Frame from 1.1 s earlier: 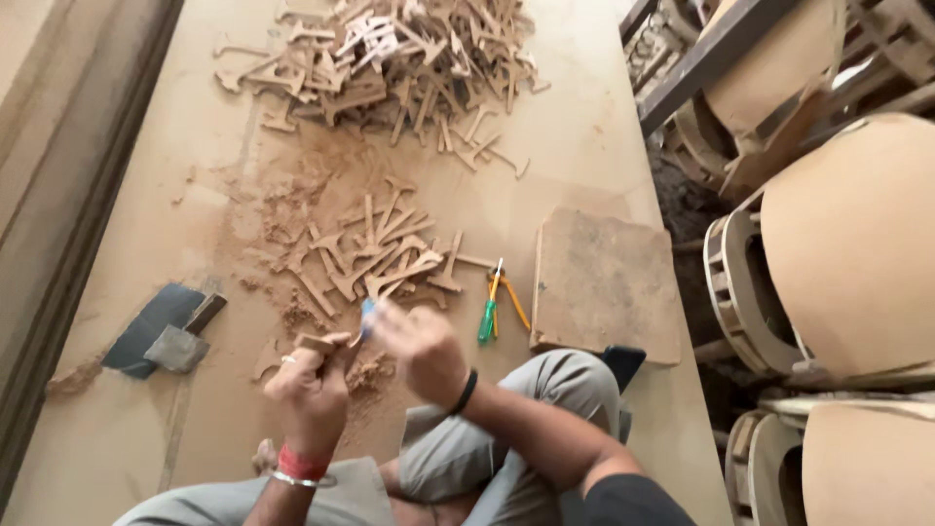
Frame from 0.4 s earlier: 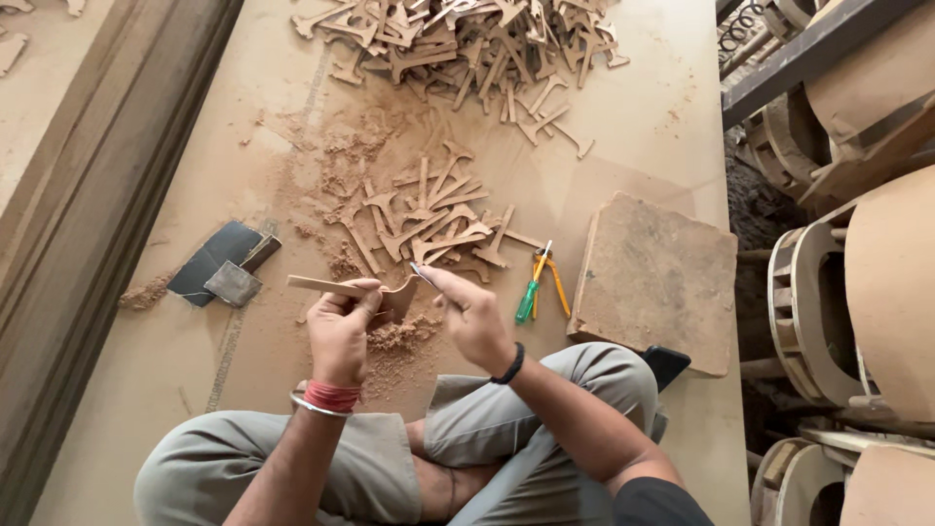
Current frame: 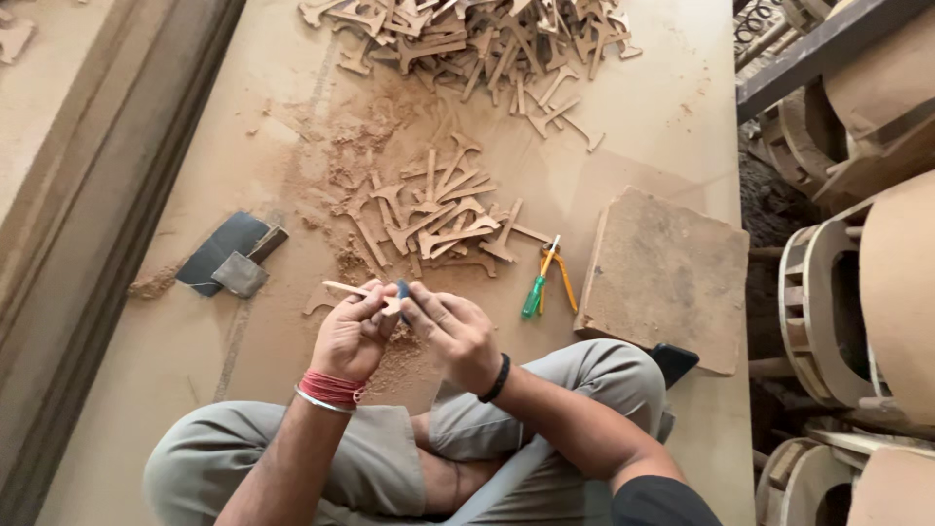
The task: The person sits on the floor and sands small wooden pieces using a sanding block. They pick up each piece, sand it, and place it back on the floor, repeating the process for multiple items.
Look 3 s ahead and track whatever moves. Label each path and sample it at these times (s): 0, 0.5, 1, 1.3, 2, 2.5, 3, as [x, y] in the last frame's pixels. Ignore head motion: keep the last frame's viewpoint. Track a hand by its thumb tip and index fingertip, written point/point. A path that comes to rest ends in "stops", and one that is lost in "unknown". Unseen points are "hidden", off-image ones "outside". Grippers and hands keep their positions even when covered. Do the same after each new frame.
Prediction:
T-shaped wooden piece: [364, 294] [345, 278] [329, 284] [341, 286] [372, 277] [391, 290] hidden
small blue sanding block: [402, 292] [406, 286] [396, 277] [395, 288] [387, 320] [471, 247] [458, 244]
left hand: [372, 291]/[376, 284] [373, 290]/[374, 279] [359, 291]/[360, 281] [372, 296]/[373, 285] [388, 278]/[389, 268] [416, 295]/[418, 287] [88, 123]/[95, 106]
right hand: [428, 319]/[410, 296] [435, 304]/[412, 282] [414, 306]/[396, 283] [418, 318]/[396, 288] [415, 339]/[390, 328] [489, 259]/[469, 238] [475, 251]/[454, 229]

